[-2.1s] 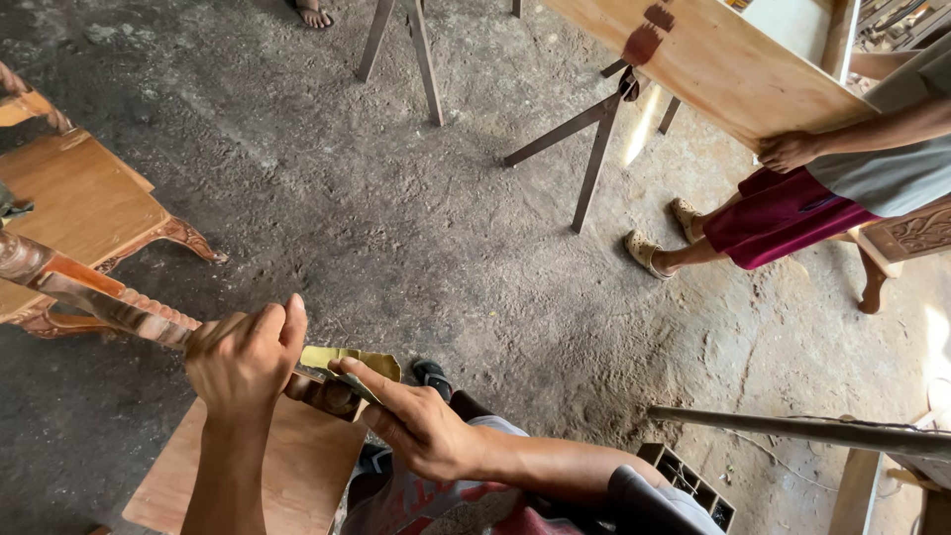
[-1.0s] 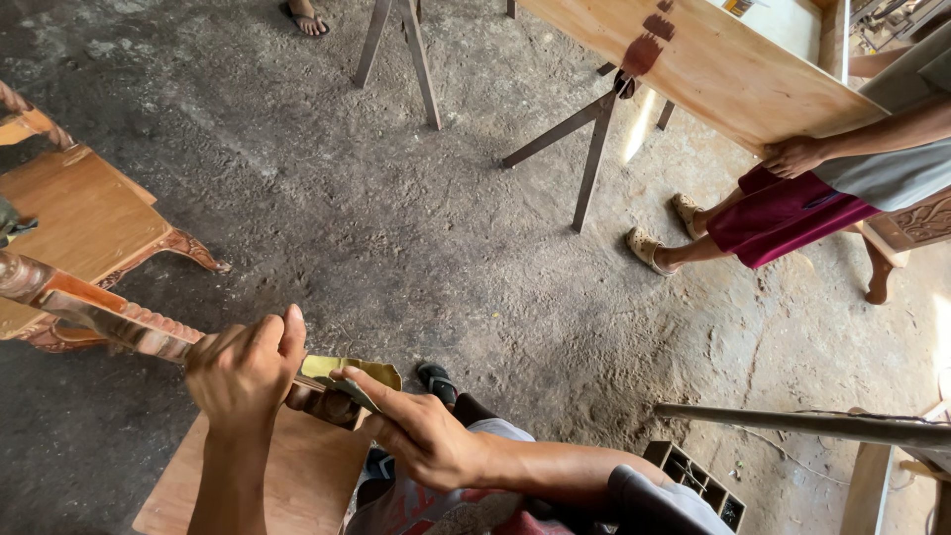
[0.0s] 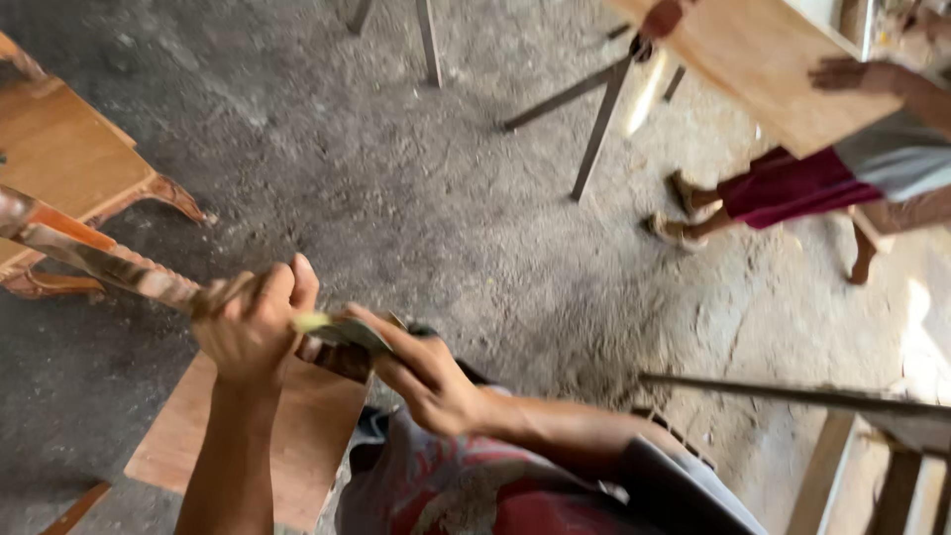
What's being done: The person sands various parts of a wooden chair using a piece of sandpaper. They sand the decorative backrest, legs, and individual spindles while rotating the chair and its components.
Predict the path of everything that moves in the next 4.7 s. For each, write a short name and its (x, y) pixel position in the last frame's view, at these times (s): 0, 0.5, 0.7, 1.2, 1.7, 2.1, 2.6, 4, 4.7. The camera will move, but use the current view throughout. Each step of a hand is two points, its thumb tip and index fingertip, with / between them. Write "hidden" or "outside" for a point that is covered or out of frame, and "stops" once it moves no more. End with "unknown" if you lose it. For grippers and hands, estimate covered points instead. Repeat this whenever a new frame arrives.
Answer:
folded piece of sandpaper: (345, 328) (362, 334) (329, 314) (360, 336) (359, 339) (413, 317) (748, 52) outside (414, 163)
pale sanded carved wooden chair: (223, 357) (214, 349) (207, 346) (211, 343) (209, 339) (219, 345) (329, 287) stops
left hand: (292, 256)/(277, 302) (292, 251)/(280, 297) (294, 253)/(284, 293) (293, 251)/(285, 293) (290, 250)/(281, 293) (291, 256)/(276, 298) (386, 219)/(371, 236) (536, 161)/(520, 135) (403, 237)/(393, 239)
right hand: (384, 359)/(355, 305) (388, 368)/(372, 313) (370, 352)/(360, 297) (386, 372)/(377, 314) (382, 361)/(366, 312) (450, 326)/(435, 265) (740, 64)/(739, 53) outside (419, 158)/(381, 145)

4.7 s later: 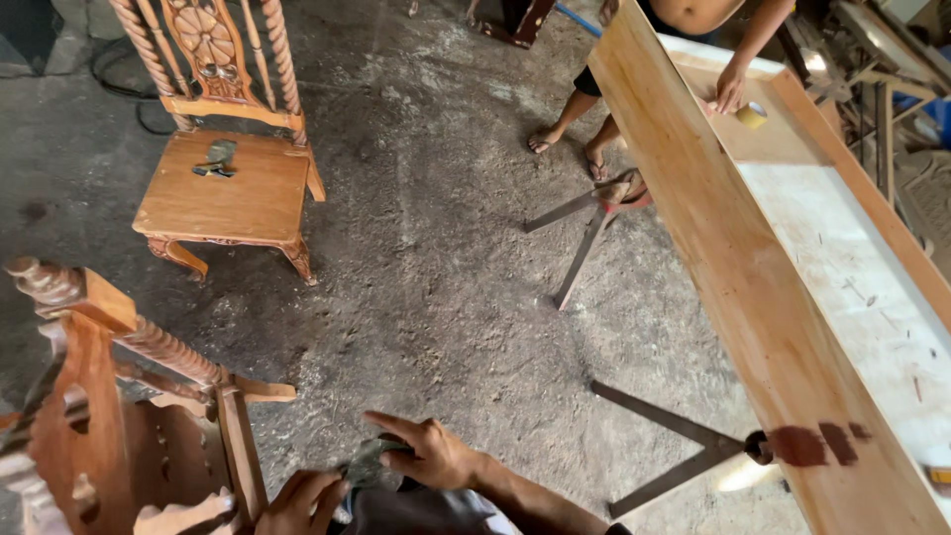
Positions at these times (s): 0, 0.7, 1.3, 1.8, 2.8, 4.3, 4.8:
folded piece of sandpaper: (374, 462) (292, 424) outside outside outside outside outside
pale sanded carved wooden chair: (141, 424) (141, 424) (125, 502) (117, 529) (126, 515) stops
left hand: (339, 489)/(336, 478) (257, 474)/(247, 480) outside outside outside outside outside
right hand: (382, 462)/(366, 420) (301, 411)/(281, 428) outside outside outside outside outside

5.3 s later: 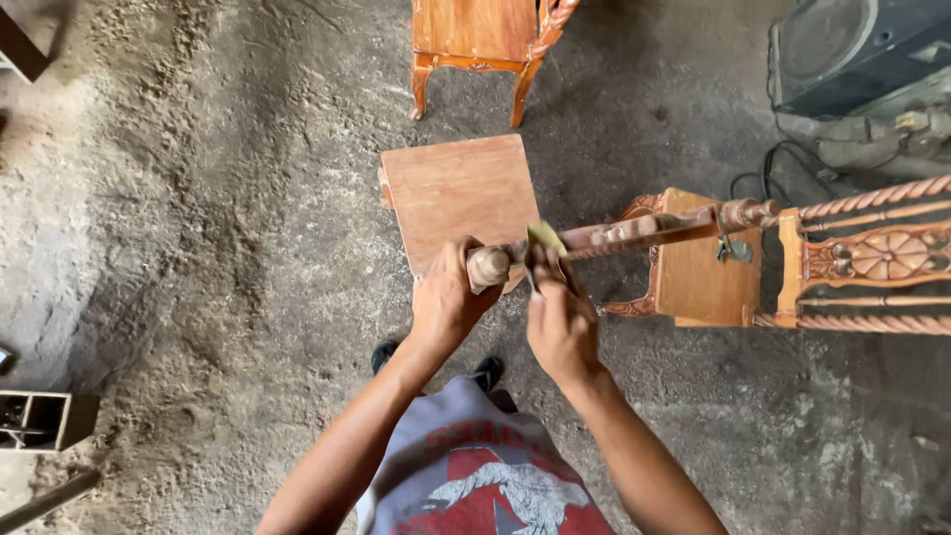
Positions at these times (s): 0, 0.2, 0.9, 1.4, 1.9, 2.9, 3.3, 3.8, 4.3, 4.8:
folded piece of sandpaper: (544, 245) (581, 225) (582, 251) (551, 268) (561, 233) (540, 223) (541, 236) (555, 274) (547, 249) (667, 272)
pale sanded carved wooden chair: (505, 233) (506, 235) (513, 230) (520, 240) (526, 230) (512, 225) (509, 225) (526, 230) (545, 235) (559, 245)
left hand: (501, 277)/(475, 245) (501, 278)/(475, 246) (501, 283)/(475, 250) (501, 288)/(474, 251) (534, 250)/(519, 239) (518, 250)/(517, 237) (516, 246)/(515, 234) (512, 247)/(511, 237) stops
right hand: (541, 277)/(540, 265) (563, 267)/(563, 246) (572, 293)/(573, 260) (530, 298)/(533, 267) (538, 269)/(540, 242) (524, 264)/(530, 238) (536, 278)/(542, 240) (551, 290)/(550, 254) (568, 266)/(553, 248) (641, 291)/(659, 261)

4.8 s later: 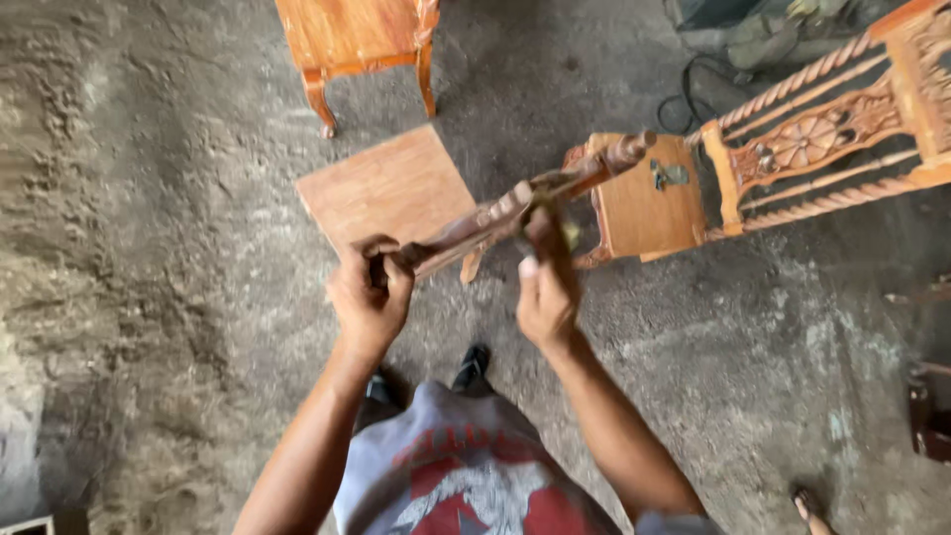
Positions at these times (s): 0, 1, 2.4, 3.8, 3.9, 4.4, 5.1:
folded piece of sandpaper: (547, 226) (539, 265) (490, 241) (477, 234) (481, 243) (512, 262) (528, 295)
pale sanded carved wooden chair: (438, 230) (366, 235) (434, 240) (436, 222) (436, 221) (444, 224) (458, 235)
left hand: (390, 251)/(384, 242) (410, 285)/(395, 255) (447, 246)/(434, 191) (440, 240)/(435, 231) (440, 240)/(434, 230) (434, 244)/(434, 227) (498, 298)/(495, 299)
right hand: (529, 252)/(536, 217) (538, 282)/(537, 274) (487, 264)/(470, 230) (491, 243)/(464, 211) (489, 242)/(462, 216) (508, 278)/(497, 253) (533, 297)/(515, 280)

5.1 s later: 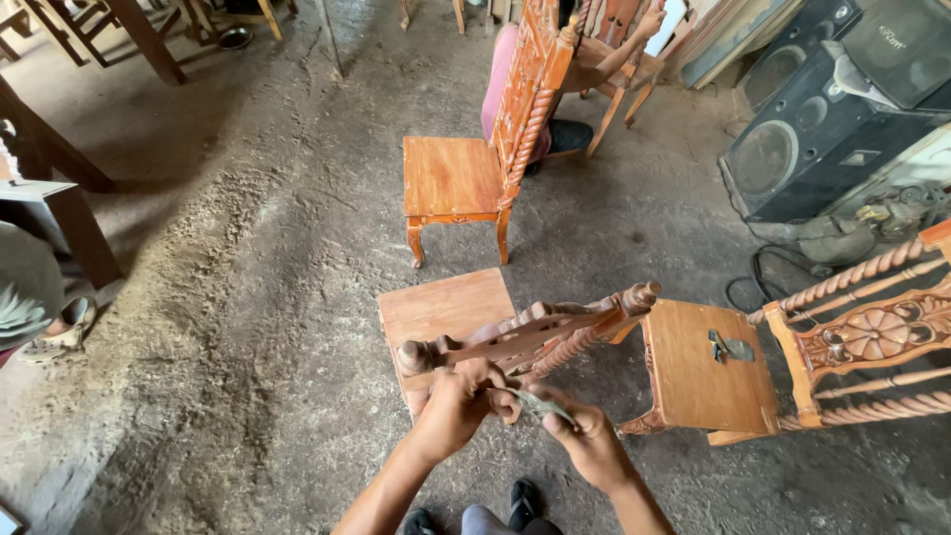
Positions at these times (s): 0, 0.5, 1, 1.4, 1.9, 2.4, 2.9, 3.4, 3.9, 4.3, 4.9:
folded piece of sandpaper: (538, 404) (567, 379) (565, 311) (539, 389) (535, 353) (498, 354) (515, 348) (510, 349) (514, 366) (589, 369) (574, 336)
pale sanded carved wooden chair: (483, 334) (487, 335) (495, 337) (495, 321) (501, 325) (484, 329) (478, 331) (475, 327) (468, 336) (492, 335) (499, 329)
left hand: (507, 395)/(503, 394) (496, 382)/(499, 358) (475, 344)/(475, 326) (526, 394)/(516, 360) (488, 347)/(489, 312) (470, 349)/(464, 341) (470, 349)/(464, 341) (469, 348)/(464, 339) (467, 351)/(462, 343) (481, 361)/(489, 327) (480, 359)/(494, 332)
right hand: (545, 413)/(534, 395) (571, 392)/(559, 392) (564, 326)/(562, 302) (554, 400)/(548, 391) (525, 364)/(518, 376) (502, 359)/(504, 354) (502, 353)/(493, 346) (531, 366)/(530, 355) (511, 375)/(501, 348) (562, 382)/(550, 369) (563, 335)/(557, 352)

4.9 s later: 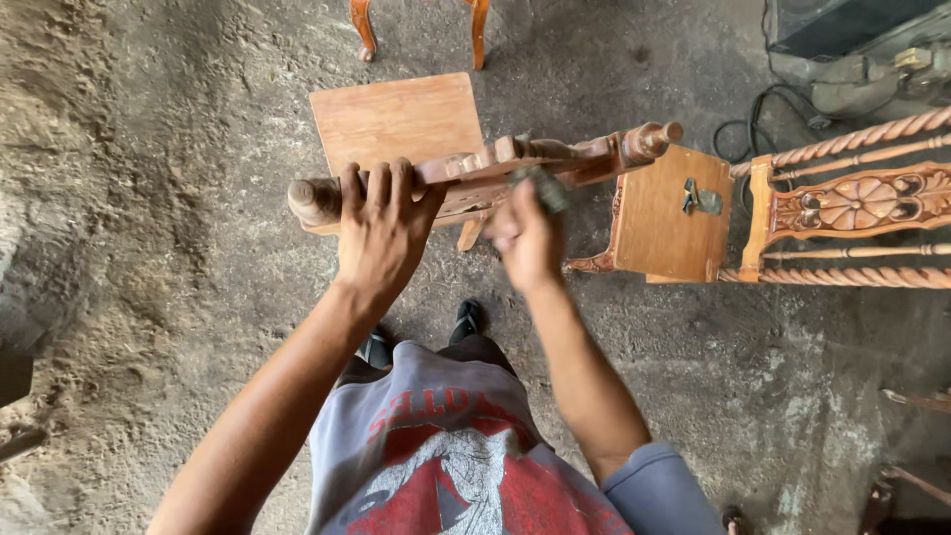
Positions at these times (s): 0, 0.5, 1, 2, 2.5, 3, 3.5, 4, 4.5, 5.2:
folded piece of sandpaper: (541, 189) (522, 215) (520, 203) (525, 206) (564, 200) (533, 187) (578, 284) (553, 296) (653, 239) (622, 155)
pale sanded carved wooden chair: (443, 168) (442, 176) (431, 170) (436, 169) (445, 173) (445, 177) (455, 174) (455, 174) (455, 174) (447, 57)
left hand: (413, 207)/(435, 173) (414, 212)/(437, 185) (416, 208)/(431, 183) (413, 204)/(428, 182) (412, 204)/(431, 183) (414, 200)/(435, 183) (494, 271)/(517, 235) (537, 297)/(524, 284) (444, 192)/(422, 147) outside
right hand: (527, 186)/(515, 206) (527, 214)/(525, 184) (541, 216)/(523, 178) (553, 216)/(543, 169) (538, 198)/(528, 193) (534, 181)/(505, 189) (578, 280)/(562, 280) (567, 302)/(546, 300) (661, 239)/(652, 220) (641, 155)/(626, 143)

